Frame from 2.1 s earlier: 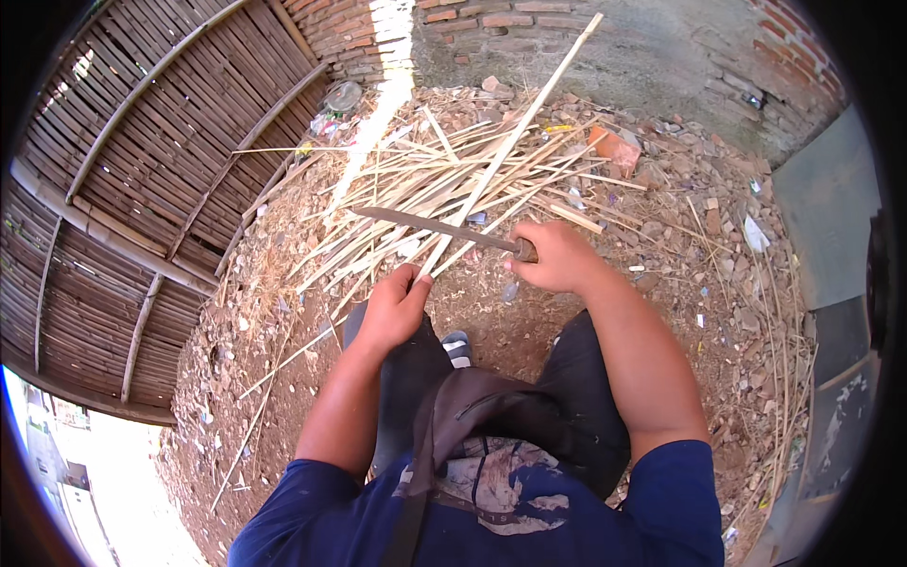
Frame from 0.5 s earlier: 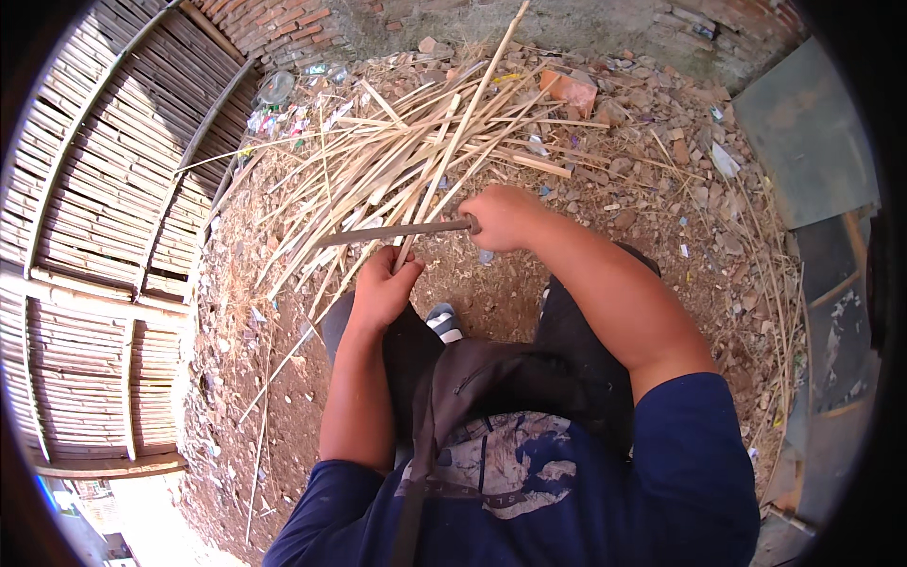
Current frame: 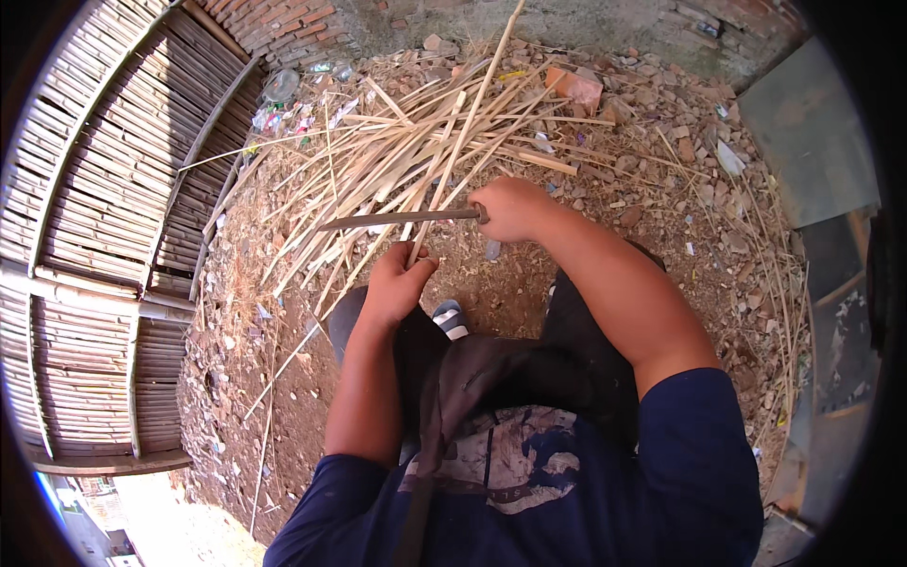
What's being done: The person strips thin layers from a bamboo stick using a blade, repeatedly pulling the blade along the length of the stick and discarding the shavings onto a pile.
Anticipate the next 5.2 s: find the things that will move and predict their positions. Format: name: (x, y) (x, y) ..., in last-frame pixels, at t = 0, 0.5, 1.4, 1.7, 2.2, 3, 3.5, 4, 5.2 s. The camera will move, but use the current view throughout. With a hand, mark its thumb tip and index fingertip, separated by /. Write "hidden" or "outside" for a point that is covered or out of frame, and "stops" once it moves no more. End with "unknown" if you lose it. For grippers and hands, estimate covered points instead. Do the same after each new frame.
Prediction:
machete with dark handle: (405, 217) (424, 201) (430, 198) (426, 240) (423, 203) (434, 168) (411, 222) (459, 127) (420, 212)
long pale bamboo stick: (462, 139) (473, 146) (482, 153) (488, 156) (472, 148) (473, 138) (485, 129) (464, 138) (461, 149)
left hand: (436, 262)/(427, 259) (442, 260)/(437, 257) (445, 268)/(437, 263) (441, 254)/(437, 268) (428, 249)/(430, 257) (426, 251)/(427, 258) (429, 261)/(433, 271) (422, 265)/(418, 280) (425, 267)/(419, 277)
right hand: (491, 225)/(489, 216) (500, 222)/(495, 213) (504, 223)/(492, 212) (502, 227)/(493, 213) (502, 214)/(499, 204) (506, 201)/(505, 190) (507, 204)/(506, 194) (522, 182)/(521, 172) (505, 219)/(499, 209)

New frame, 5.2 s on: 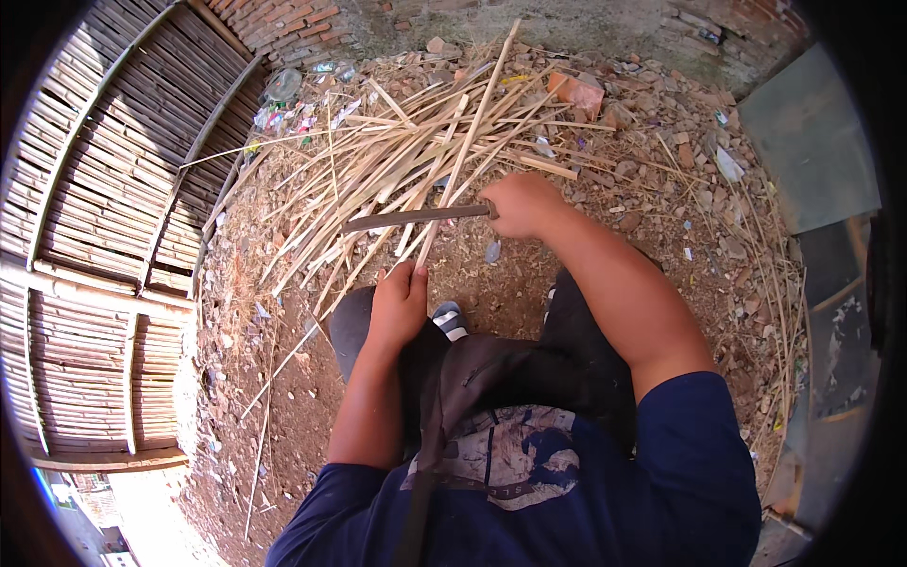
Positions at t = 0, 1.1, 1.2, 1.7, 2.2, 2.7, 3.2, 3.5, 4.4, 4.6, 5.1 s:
machete with dark handle: (421, 215) (411, 257) (427, 180) (440, 136) (406, 261) (422, 200) (414, 227) (425, 207) (424, 207) (429, 192) (450, 161)
long pale bamboo stick: (462, 153) (480, 145) (472, 148) (454, 148) (455, 160) (455, 160) (460, 167) (464, 167) (468, 168) (471, 168) (467, 174)
left hand: (426, 269)/(419, 279) (422, 278)/(422, 288) (424, 277)/(424, 288) (402, 299)/(406, 306) (404, 303)/(403, 306) (410, 295)/(407, 302) (412, 297)/(407, 299) (411, 296)/(407, 299) (418, 291)/(407, 304) stops
right hand: (505, 223)/(499, 213) (495, 217)/(493, 206) (502, 207)/(501, 197) (505, 186)/(508, 169) (489, 231)/(488, 220) (495, 215)/(495, 204) (501, 225)/(498, 217) (504, 217)/(504, 209) (508, 219)/(503, 207) (506, 213)/(505, 202) (512, 217)/(508, 199)

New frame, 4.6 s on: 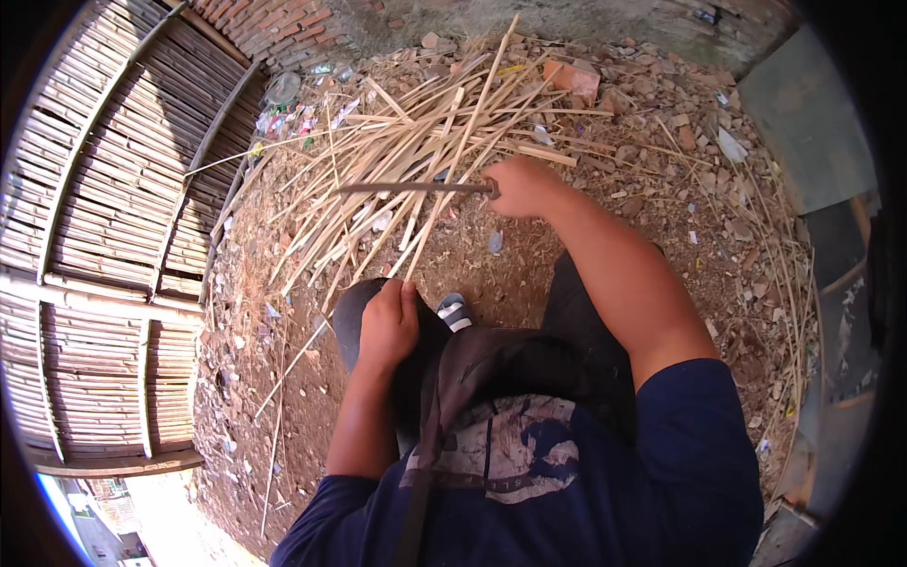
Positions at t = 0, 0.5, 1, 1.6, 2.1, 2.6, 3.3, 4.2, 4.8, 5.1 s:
machete with dark handle: (418, 187) (438, 156) (434, 159) (427, 172) (396, 213) (385, 206) (408, 195) (402, 195) (431, 167) (408, 191)
long pale bamboo stick: (456, 160) (453, 167) (453, 167) (444, 169) (448, 155) (417, 169) (434, 177) (441, 180) stops
left hand: (411, 285)/(403, 298) (409, 286)/(405, 301) (409, 286)/(406, 298) (406, 288)/(409, 296) (398, 287)/(412, 298) (411, 304)/(397, 299) (433, 301)/(413, 291) (440, 300)/(420, 297) (445, 310)/(427, 301) (439, 308)/(422, 301)
right hand: (495, 203)/(495, 192) (502, 206)/(498, 189) (498, 206)/(492, 187) (494, 206)/(493, 186) (472, 222)/(479, 207) (465, 221)/(468, 206) (484, 206)/(484, 197) (490, 212)/(484, 199) (503, 190)/(498, 180) (491, 197)/(489, 183)

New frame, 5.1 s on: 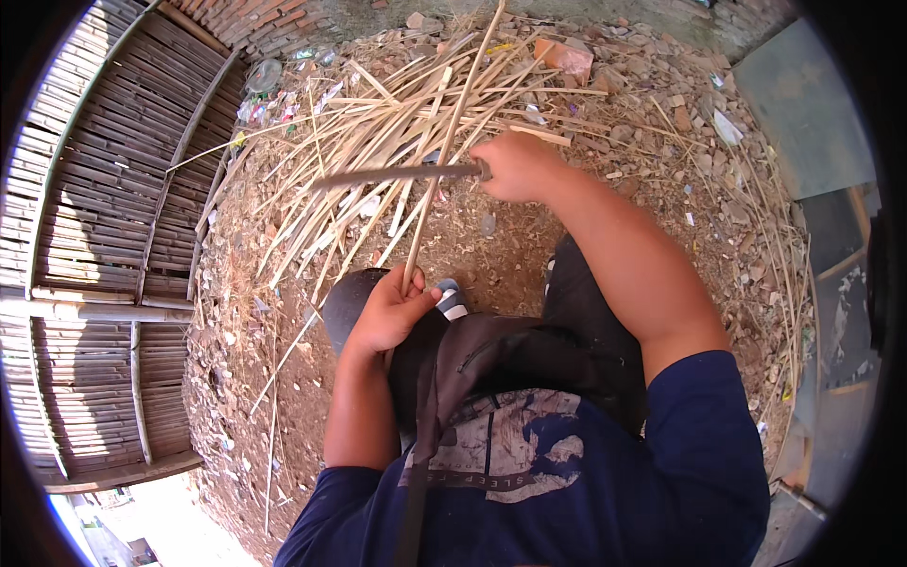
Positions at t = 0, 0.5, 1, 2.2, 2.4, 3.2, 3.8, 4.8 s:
machete with dark handle: (404, 173) (414, 140) (460, 71) (483, 61) (434, 168) (393, 204) (463, 97) (502, 75)
long pale bamboo stick: (444, 157) (445, 158) (437, 167) (464, 146) (462, 154) (430, 172) (459, 184) (470, 167)
left hand: (439, 297)/(421, 290) (437, 295)/(419, 291) (413, 299)/(423, 300) (416, 279)/(434, 289) (416, 282)/(424, 293) (436, 294)/(419, 280) (450, 303)/(433, 287) (448, 293)/(435, 288)
right hand: (493, 179)/(490, 163) (486, 177)/(493, 156) (467, 167)/(464, 156) (549, 141)/(557, 120) (524, 183)/(535, 165) (486, 197)/(490, 185) (521, 150)/(520, 131) (541, 134)/(550, 117)

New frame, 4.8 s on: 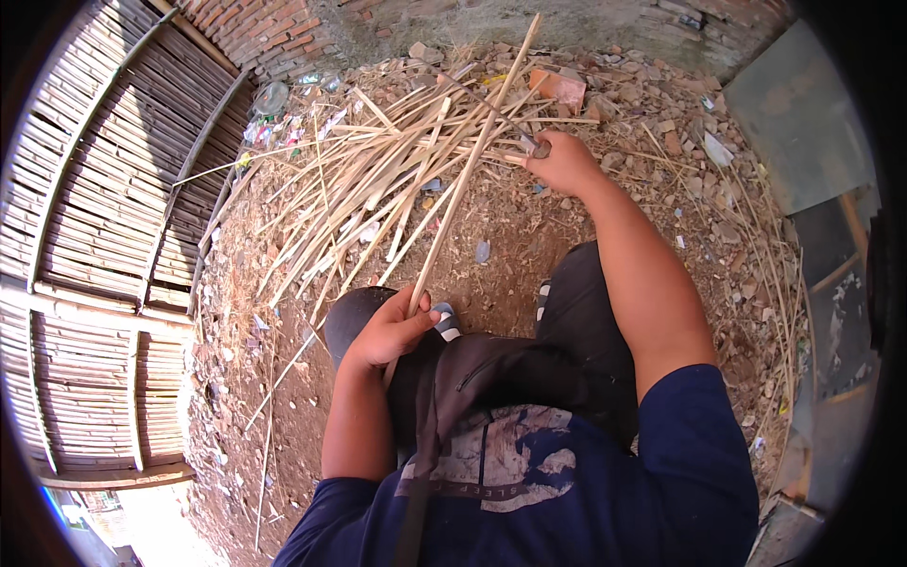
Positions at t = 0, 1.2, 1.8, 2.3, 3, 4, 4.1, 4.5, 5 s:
machete with dark handle: (490, 108) (480, 71) (466, 77) (437, 168) (410, 214) (405, 237) (420, 191) (408, 232) (395, 281)
long pale bamboo stick: (458, 196) (453, 201) (465, 208) (431, 202) (435, 227) (432, 249) (431, 250) (401, 292) (406, 326)
left hand: (437, 313)/(426, 308) (398, 332)/(411, 333) (420, 333)/(426, 321) (417, 272)/(428, 288) (453, 306)/(429, 295) (447, 333)/(429, 303) (444, 348)/(427, 316) (383, 356)/(393, 378) (369, 405)/(377, 422)
right hand: (527, 163)/(535, 147) (495, 154)/(498, 153) (483, 171)/(491, 176) (495, 210)/(508, 193) (485, 217)/(490, 206) (480, 216)/(479, 200) (486, 206)/(487, 193) (483, 230)/(487, 214) (468, 263)/(463, 248)

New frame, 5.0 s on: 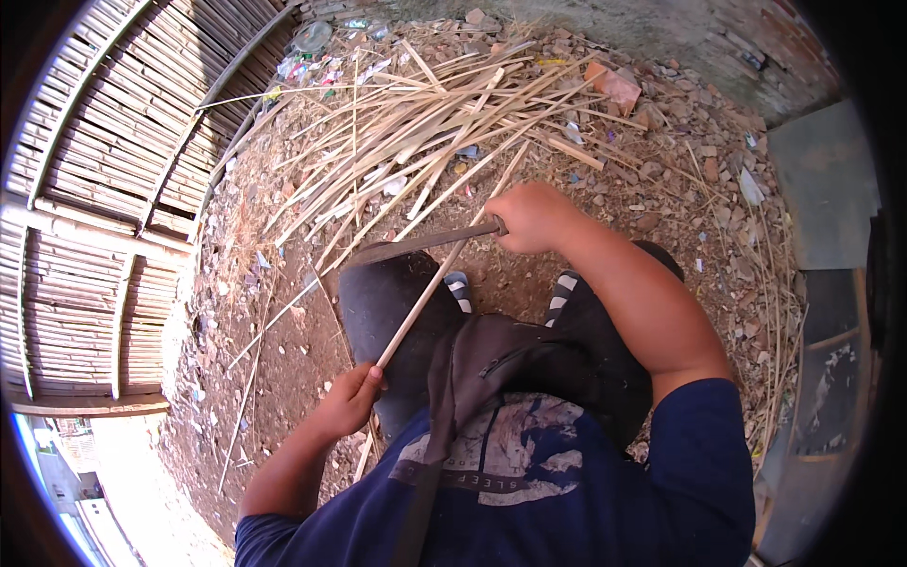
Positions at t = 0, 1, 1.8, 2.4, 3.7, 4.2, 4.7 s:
machete with dark handle: (425, 241) (448, 175) (462, 161) (492, 150) (681, 101) (681, 116) (678, 112)
long pale bamboo stick: (429, 291) (422, 279) (420, 271) (424, 269) (417, 27) hidden hidden
thin bamboo strip: hidden hidden hidden hidden (337, 389) (337, 389) (282, 326)
left hand: (374, 367)/(378, 386) (369, 372)/(370, 388) (365, 366)/(365, 382) (363, 362)/(362, 378) (347, 91)/(325, 56) (370, 367)/(349, 371) (377, 373)/(360, 372)
right hand: (505, 237)/(502, 221) (518, 201)/(521, 187) (540, 201)/(536, 186) (553, 194)/(549, 181) (648, 127)/(652, 135) (655, 114)/(663, 129) (652, 109)/(659, 125)

